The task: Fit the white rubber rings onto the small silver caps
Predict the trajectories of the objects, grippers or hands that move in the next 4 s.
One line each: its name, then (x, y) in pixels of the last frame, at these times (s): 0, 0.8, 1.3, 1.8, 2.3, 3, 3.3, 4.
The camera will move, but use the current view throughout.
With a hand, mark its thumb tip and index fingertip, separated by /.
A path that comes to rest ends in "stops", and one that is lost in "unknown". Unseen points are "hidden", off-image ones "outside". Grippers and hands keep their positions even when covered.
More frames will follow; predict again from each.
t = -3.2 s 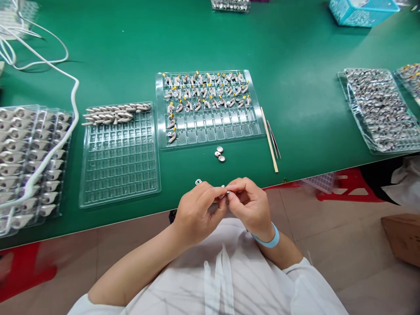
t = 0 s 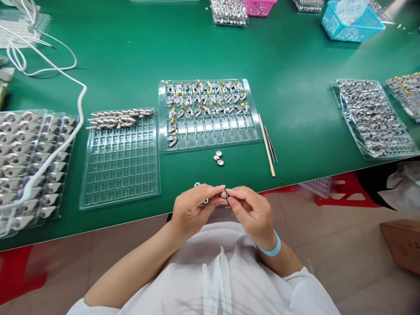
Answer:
left hand: (223, 199)/(227, 190) (217, 202)/(227, 202) (216, 201)/(226, 202) (216, 200)/(226, 201) (215, 201)/(225, 200) (217, 201)/(226, 198) (218, 200)/(226, 197) (216, 200)/(222, 196)

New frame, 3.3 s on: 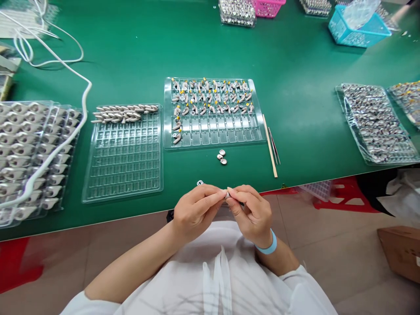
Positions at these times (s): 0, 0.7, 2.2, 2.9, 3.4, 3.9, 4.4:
right hand: (232, 202)/(226, 195) (229, 201)/(223, 190) (230, 202)/(222, 190) (230, 202)/(224, 188) (229, 202)/(224, 186) (228, 199)/(223, 185) (233, 198)/(225, 187)

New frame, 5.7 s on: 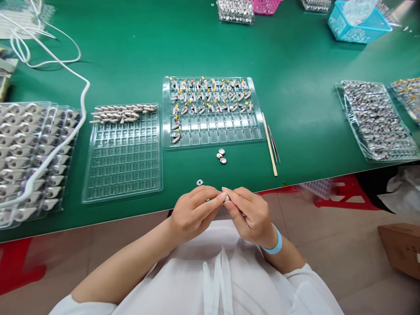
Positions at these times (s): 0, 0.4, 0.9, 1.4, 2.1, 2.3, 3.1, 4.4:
silver earbud shell with round cap: (226, 198) (225, 201) (224, 200) (224, 196) (154, 161) (107, 128) (141, 113) (138, 116)
left hand: (217, 204)/(229, 197) (216, 205)/(228, 201) (213, 205)/(228, 202) (215, 199)/(227, 197) (158, 158)/(161, 159) (113, 132)/(116, 128) (145, 114)/(140, 125) (181, 135)/(179, 137)
right hand: (230, 204)/(222, 191) (229, 209)/(220, 193) (227, 208)/(220, 195) (227, 202)/(219, 192) (233, 184)/(225, 171) (231, 184)/(223, 172) (233, 184)/(223, 176) (235, 180)/(227, 175)

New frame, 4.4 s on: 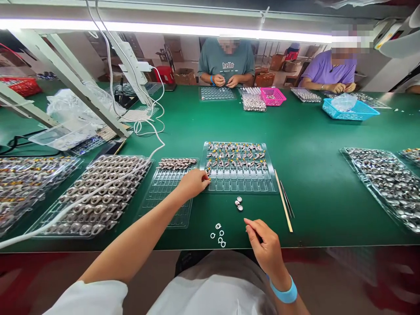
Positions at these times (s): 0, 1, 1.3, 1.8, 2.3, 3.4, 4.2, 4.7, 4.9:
silver earbud shell with yellow tab: (208, 181) (246, 233) (245, 237) (244, 242) (247, 245) (248, 247) (242, 247) (239, 249) (238, 250)
left hand: (210, 182)/(207, 183) (241, 232)/(241, 227) (245, 238)/(244, 235) (245, 241)/(243, 242) (240, 247)/(244, 249) (242, 248)/(244, 249) (238, 247)/(240, 253) (233, 248)/(230, 255) (232, 248)/(229, 258)
right hand: (250, 229)/(243, 222) (250, 239)/(249, 234) (249, 240)/(247, 234) (250, 244)/(246, 240) (252, 248)/(248, 243) (250, 252)/(249, 250) (247, 250)/(245, 255) (245, 251)/(245, 259) (245, 253)/(243, 259)

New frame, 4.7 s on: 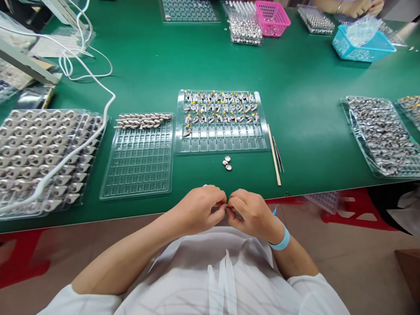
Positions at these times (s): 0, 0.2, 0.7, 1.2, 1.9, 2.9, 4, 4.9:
left hand: (221, 206)/(218, 212) (220, 207)/(218, 215) (220, 207)/(217, 215) (221, 200)/(220, 209) (221, 204)/(230, 202) (221, 201)/(220, 207) (219, 204)/(216, 211) (217, 205)/(214, 210)
right hand: (233, 207)/(233, 215) (233, 209)/(232, 215) (230, 213)/(226, 217) (228, 207)/(226, 210) (229, 203)/(229, 204) (230, 205)/(231, 211) (229, 208)/(228, 214) (225, 210)/(223, 214)

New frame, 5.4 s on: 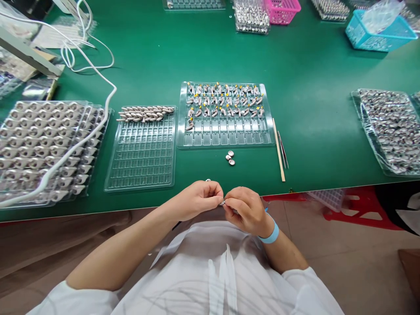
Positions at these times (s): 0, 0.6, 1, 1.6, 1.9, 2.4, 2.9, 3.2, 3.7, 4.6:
right hand: (227, 205)/(225, 208) (230, 201)/(227, 202) (229, 202)/(227, 204) (228, 202)/(228, 203) (228, 204)/(226, 205) (229, 206)/(224, 207) (230, 205)/(222, 205) (228, 204)/(222, 205) (229, 203)/(222, 205) (230, 199)/(227, 197)

